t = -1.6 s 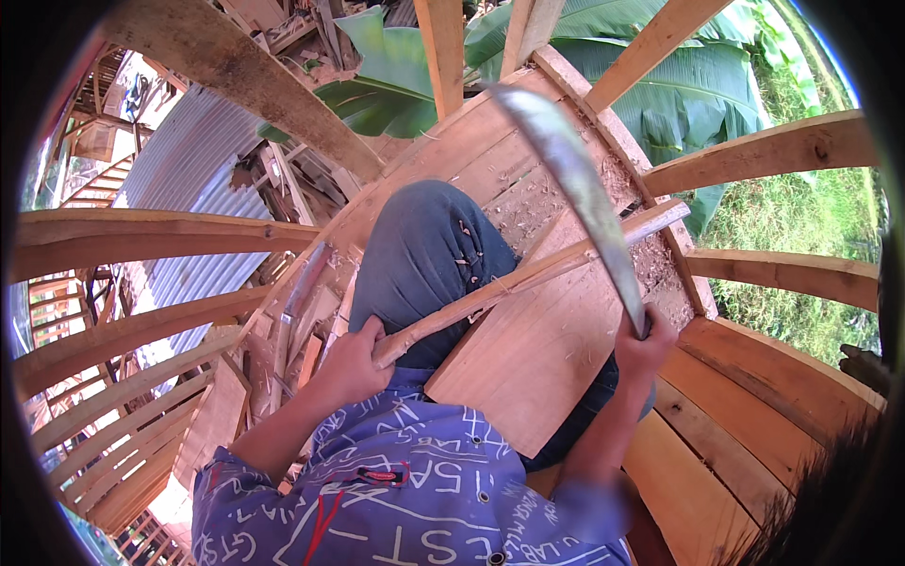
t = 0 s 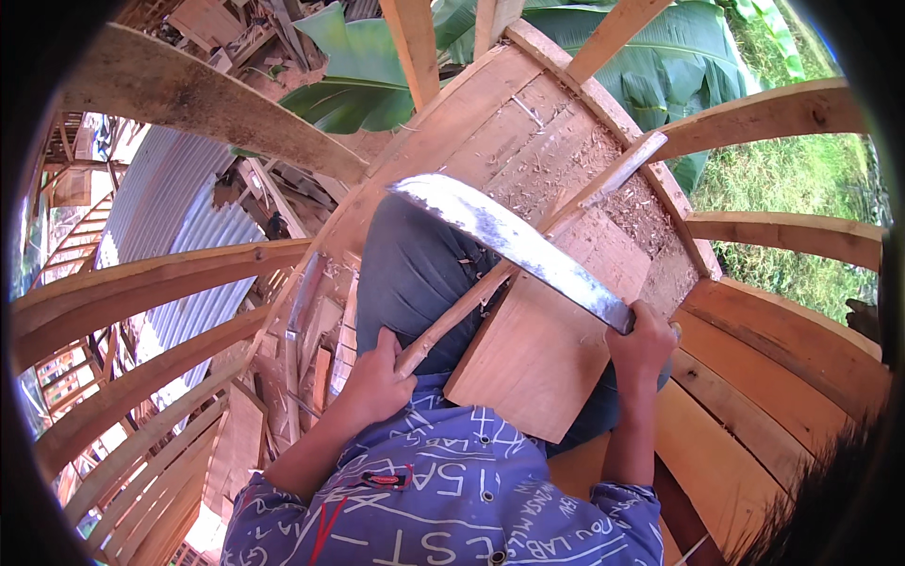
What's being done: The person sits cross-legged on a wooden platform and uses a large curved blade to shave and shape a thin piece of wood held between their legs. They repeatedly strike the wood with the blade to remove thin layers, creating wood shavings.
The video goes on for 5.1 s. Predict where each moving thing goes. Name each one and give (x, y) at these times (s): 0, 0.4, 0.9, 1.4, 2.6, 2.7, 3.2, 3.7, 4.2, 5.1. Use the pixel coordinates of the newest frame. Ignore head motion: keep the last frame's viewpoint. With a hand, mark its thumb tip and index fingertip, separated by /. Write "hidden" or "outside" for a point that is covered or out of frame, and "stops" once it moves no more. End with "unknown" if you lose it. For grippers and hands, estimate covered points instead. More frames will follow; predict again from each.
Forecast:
large curved machete: (520, 246) (506, 238) (529, 229) (520, 228) (543, 214) (534, 217) (541, 227) (538, 232) (575, 210) (579, 198)
long thin wooden stick: (520, 255) (525, 246) (520, 241) (520, 243) (520, 240) (517, 242) (506, 240) (508, 240) (516, 226) (503, 212)
left hand: (410, 378)/(395, 352) (411, 375)/(394, 349) (410, 374)/(393, 349) (407, 373)/(392, 346) (404, 377)/(393, 348) (405, 376)/(393, 346) (398, 377)/(390, 344) (400, 372)/(390, 341) (397, 370)/(393, 335) (391, 366)/(386, 326)
right hand: (616, 319)/(625, 310) (602, 304)/(610, 296) (623, 292)/(630, 290) (612, 293)/(621, 293) (633, 288)/(638, 287) (626, 294)/(630, 292) (641, 276)/(645, 275) (637, 272)/(644, 273) (657, 269)/(666, 272) (650, 274)/(656, 275)

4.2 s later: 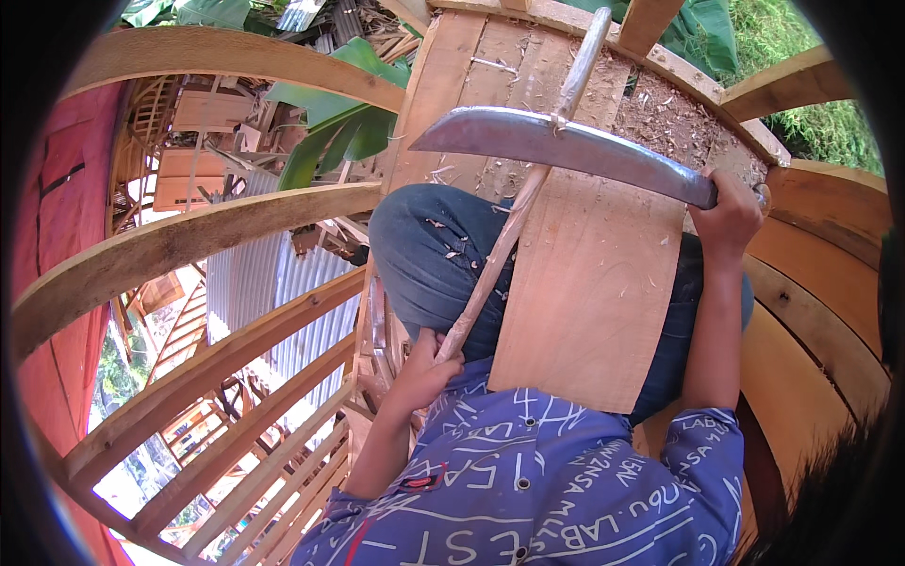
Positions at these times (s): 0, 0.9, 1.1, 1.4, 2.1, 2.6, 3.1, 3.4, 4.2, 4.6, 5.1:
large curved machete: (577, 147) (573, 132) (561, 118) (578, 100) (602, 97) (673, 76) (579, 118) (574, 119) (542, 160) (547, 148) (624, 103)
long thin wooden stick: (532, 187) (512, 179) (504, 170) (517, 178) (511, 138) (671, 104) (688, 151) (677, 171) (653, 172) (621, 132) (612, 184)
left hand: (454, 365)/(448, 332) (449, 362)/(440, 325) (456, 355)/(446, 322) (468, 346)/(454, 328) (459, 330)/(410, 307) (566, 287)/(500, 234) (617, 279)/(589, 229) (602, 282)/(593, 240) (607, 292)/(605, 242) (539, 312)/(556, 259) (476, 350)/(499, 298)
right hand: (697, 179)/(708, 179) (692, 188)/(699, 187) (678, 176)/(677, 163) (667, 165)/(665, 155) (686, 178)/(688, 178) (682, 175)/(677, 188) (648, 198)/(654, 198) (652, 206)/(662, 209) (652, 215)/(659, 213) (660, 204)/(665, 206) (678, 195)/(689, 207)

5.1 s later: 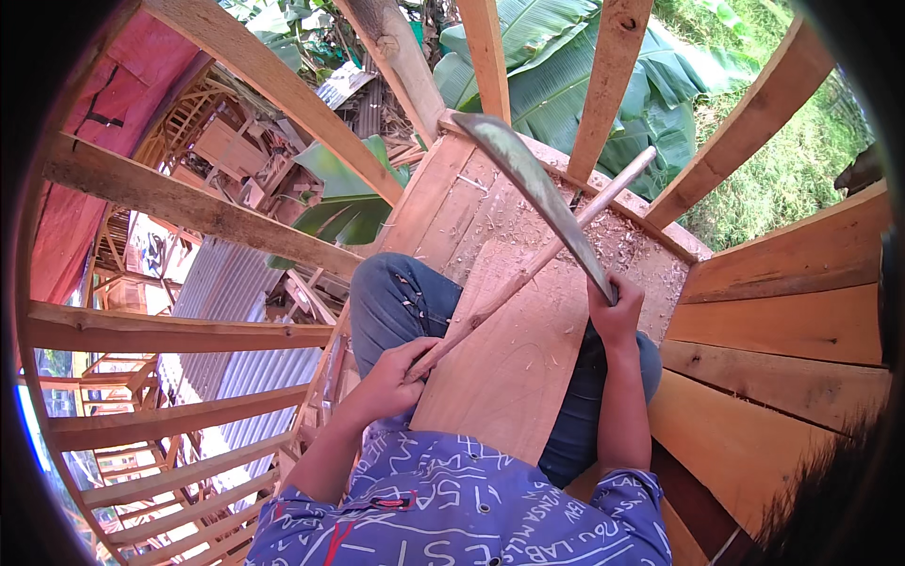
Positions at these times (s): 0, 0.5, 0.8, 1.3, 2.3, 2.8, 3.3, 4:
large curved machete: (554, 212) (524, 237) (638, 186) (512, 241) (478, 259) (492, 236) (477, 249) (503, 259)
long thin wooden stick: (534, 266) (530, 281) (521, 276) (539, 283) (537, 280) (526, 281) (528, 288) (521, 294)
left hand: (417, 381)/(441, 343) (410, 410)/(429, 370) (427, 408)/(453, 375) (437, 416)/(468, 379) (437, 415)/(468, 375) (411, 413)/(437, 376) stops
right hand: (591, 280)/(600, 289) (613, 277)/(621, 287) (637, 280)/(642, 288) (609, 291)/(615, 292) (585, 290)/(594, 290) (597, 295)/(605, 286) (587, 292)/(594, 291) (603, 287)/(611, 292)

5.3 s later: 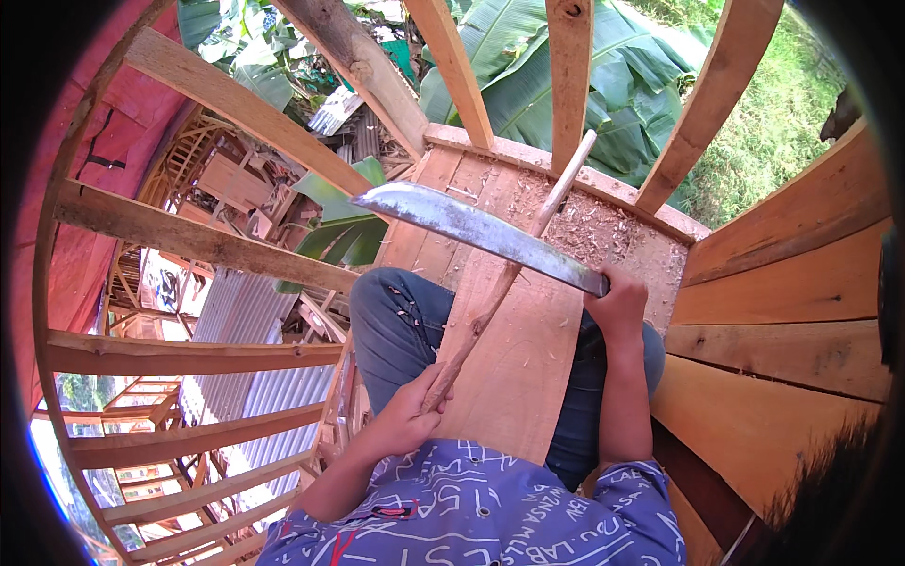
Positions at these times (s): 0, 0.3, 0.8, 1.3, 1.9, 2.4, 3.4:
large curved machete: (495, 236) (475, 238) (475, 230) (476, 257) (489, 223) (452, 267) (501, 237)
long thin wooden stick: (509, 275) (516, 273) (534, 272) (533, 275) (490, 274) (469, 328) (482, 333)
left hand: (436, 415)/(457, 370) (448, 410)/(467, 367) (459, 420)/(490, 373) (467, 415)/(496, 368) (403, 399)/(420, 358) (382, 428)/(382, 400) (378, 427)/(376, 401)
right hand: (593, 279)/(598, 274) (571, 285)/(580, 288) (571, 275)/(583, 287) (580, 279)/(588, 285) (561, 294)/(575, 298) (546, 310)/(554, 305) (578, 290)/(587, 286)

